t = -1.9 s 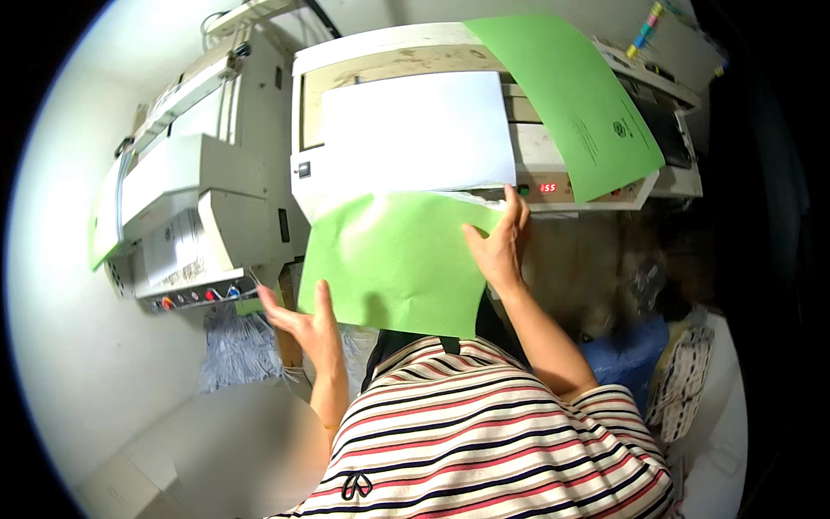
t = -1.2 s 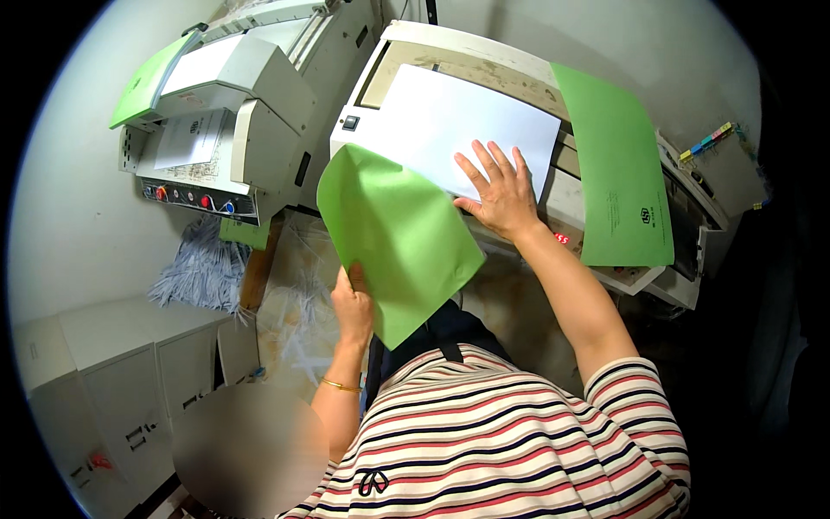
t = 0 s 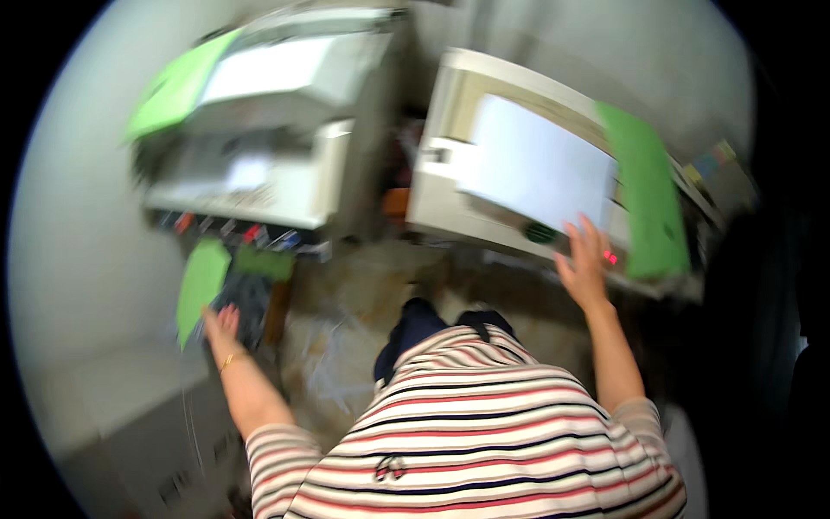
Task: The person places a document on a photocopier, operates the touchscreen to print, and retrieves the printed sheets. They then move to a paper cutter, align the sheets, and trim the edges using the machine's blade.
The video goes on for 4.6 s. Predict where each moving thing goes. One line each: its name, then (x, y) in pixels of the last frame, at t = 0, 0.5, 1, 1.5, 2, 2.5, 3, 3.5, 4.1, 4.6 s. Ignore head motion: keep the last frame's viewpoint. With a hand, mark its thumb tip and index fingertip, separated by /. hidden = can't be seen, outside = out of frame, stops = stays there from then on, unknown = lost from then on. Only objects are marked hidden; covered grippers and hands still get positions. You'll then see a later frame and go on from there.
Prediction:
left hand: (205, 302)/(222, 309) (463, 254)/(479, 238) (573, 218)/(595, 215) unknown
right hand: (563, 256)/(573, 226) (587, 256)/(594, 245) (587, 241)/(594, 239) (587, 242)/(593, 240) (585, 241)/(589, 240) (585, 241)/(585, 240) (605, 267)/(608, 264) (550, 285)/(552, 280) (520, 269)/(518, 257) (584, 218)/(570, 216)

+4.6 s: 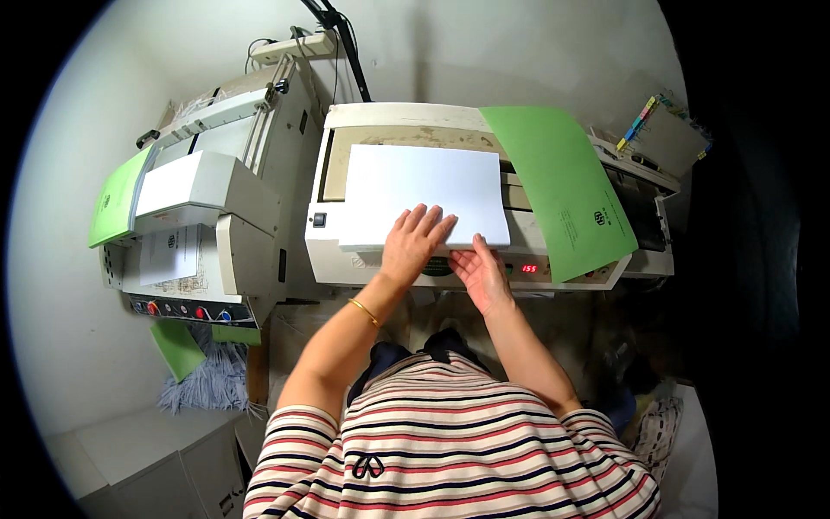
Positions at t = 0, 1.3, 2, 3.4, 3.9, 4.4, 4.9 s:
left hand: (436, 234)/(451, 212) (421, 238)/(411, 261) (453, 253)/(448, 244) (399, 196)/(410, 180) stops
right hand: (477, 236)/(466, 237) (491, 270)/(494, 265) (483, 275)/(494, 266) (376, 245)/(374, 239) (378, 247)/(375, 240) (377, 249)/(375, 243) (399, 258)/(395, 255)

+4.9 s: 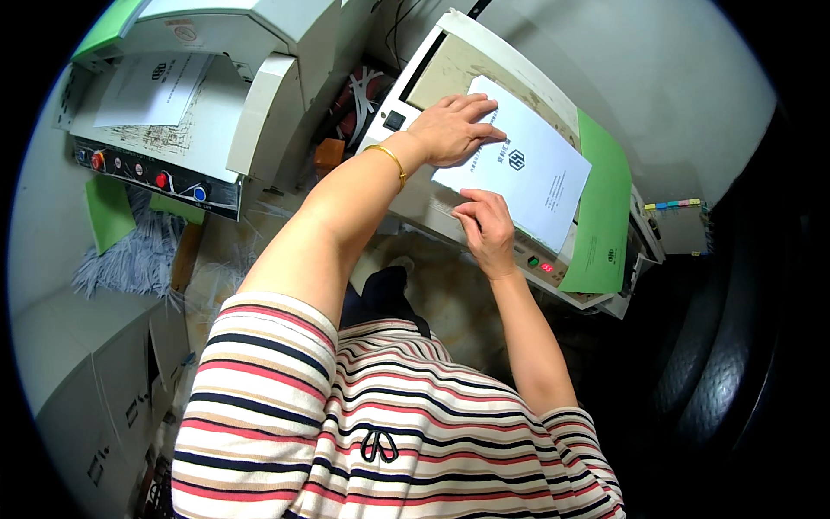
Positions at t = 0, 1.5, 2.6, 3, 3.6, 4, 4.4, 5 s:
thin white spine strip: hidden hidden (474, 210) (491, 260) hidden hidden hidden (535, 254)
left hand: (488, 140)/(502, 135) (483, 138)/(500, 133) (484, 139)/(498, 133) (475, 134)/(495, 131) (489, 136)/(490, 127) stops
right hand: (463, 209)/(464, 206) (454, 189)/(460, 184) (476, 223)/(479, 221) (499, 256)/(499, 253) (483, 211)/(489, 206) (490, 212)/(494, 213) (507, 223)/(509, 222) (550, 273)/(550, 273)

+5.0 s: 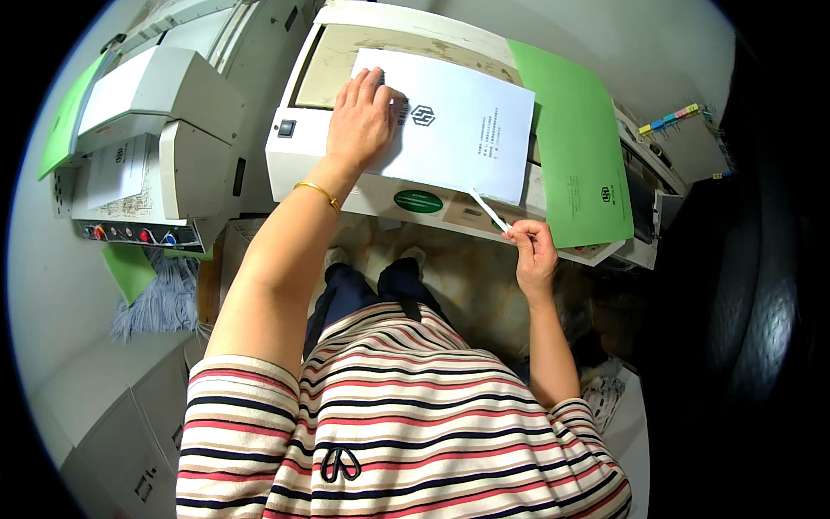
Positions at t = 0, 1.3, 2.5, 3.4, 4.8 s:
thin white spine strip: (492, 213) hidden hidden (483, 262) hidden
left hand: (391, 104)/(391, 93) (463, 167)/(485, 157) (466, 166)/(484, 156) (458, 206)/(487, 216) (87, 333)/(87, 351)
right hand: (516, 230)/(515, 230) (515, 204)/(518, 200) (515, 210)/(519, 203) (501, 206)/(497, 207) (392, 219)/(390, 213)

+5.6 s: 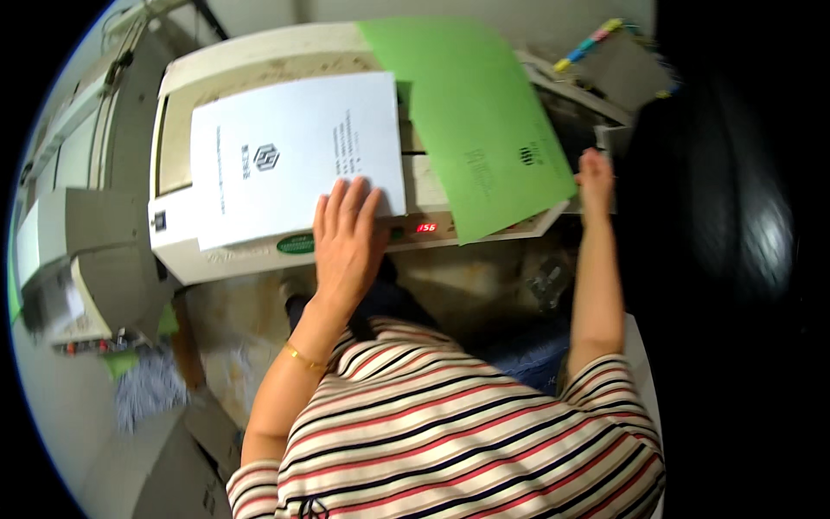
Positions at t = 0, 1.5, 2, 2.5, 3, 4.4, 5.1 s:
yellow and black utility knife: hidden (615, 170) (435, 286) (421, 280) (418, 266) (394, 266) (387, 261)
left hand: (378, 233)/(374, 189) (371, 230)/(387, 172) (380, 218)/(402, 178) (377, 221)/(395, 177) (374, 221)/(393, 177) (403, 238)/(393, 173) (397, 226)/(390, 173)
right hand: (583, 154)/(586, 151) (609, 186)/(604, 170) (424, 298)/(436, 277) (411, 309)/(424, 267) (417, 301)/(426, 281) (385, 293)/(410, 261) (378, 283)/(400, 254)

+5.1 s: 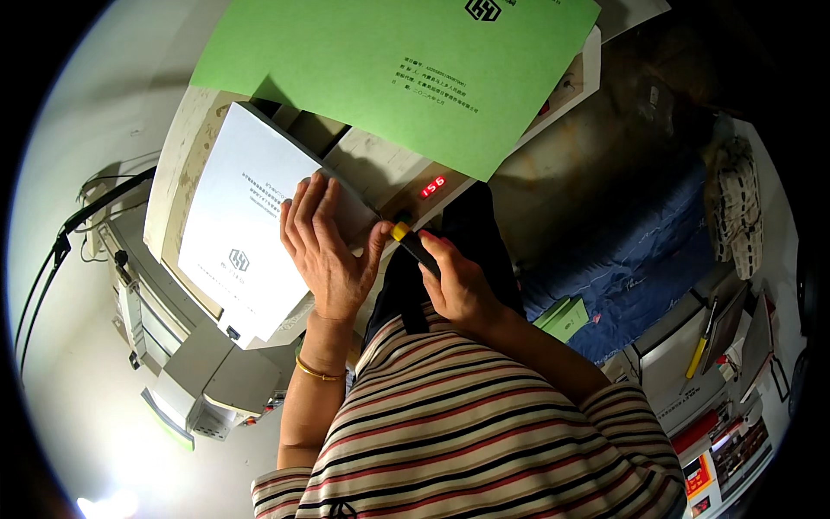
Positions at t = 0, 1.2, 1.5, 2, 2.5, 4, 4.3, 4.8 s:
yellow and black utility knife: (416, 248) (646, 34) outside outside (371, 196) (371, 215) (372, 135) outside
left hand: (389, 220)/(333, 180) (394, 207)/(388, 198) (403, 199)/(395, 194) (395, 252)/(395, 253) (359, 279)/(362, 272) (344, 268)/(355, 262) (382, 249)/(384, 240) (392, 240)/(398, 241)
right hand: (423, 272)/(423, 235) (652, 34)/(635, 30) unknown

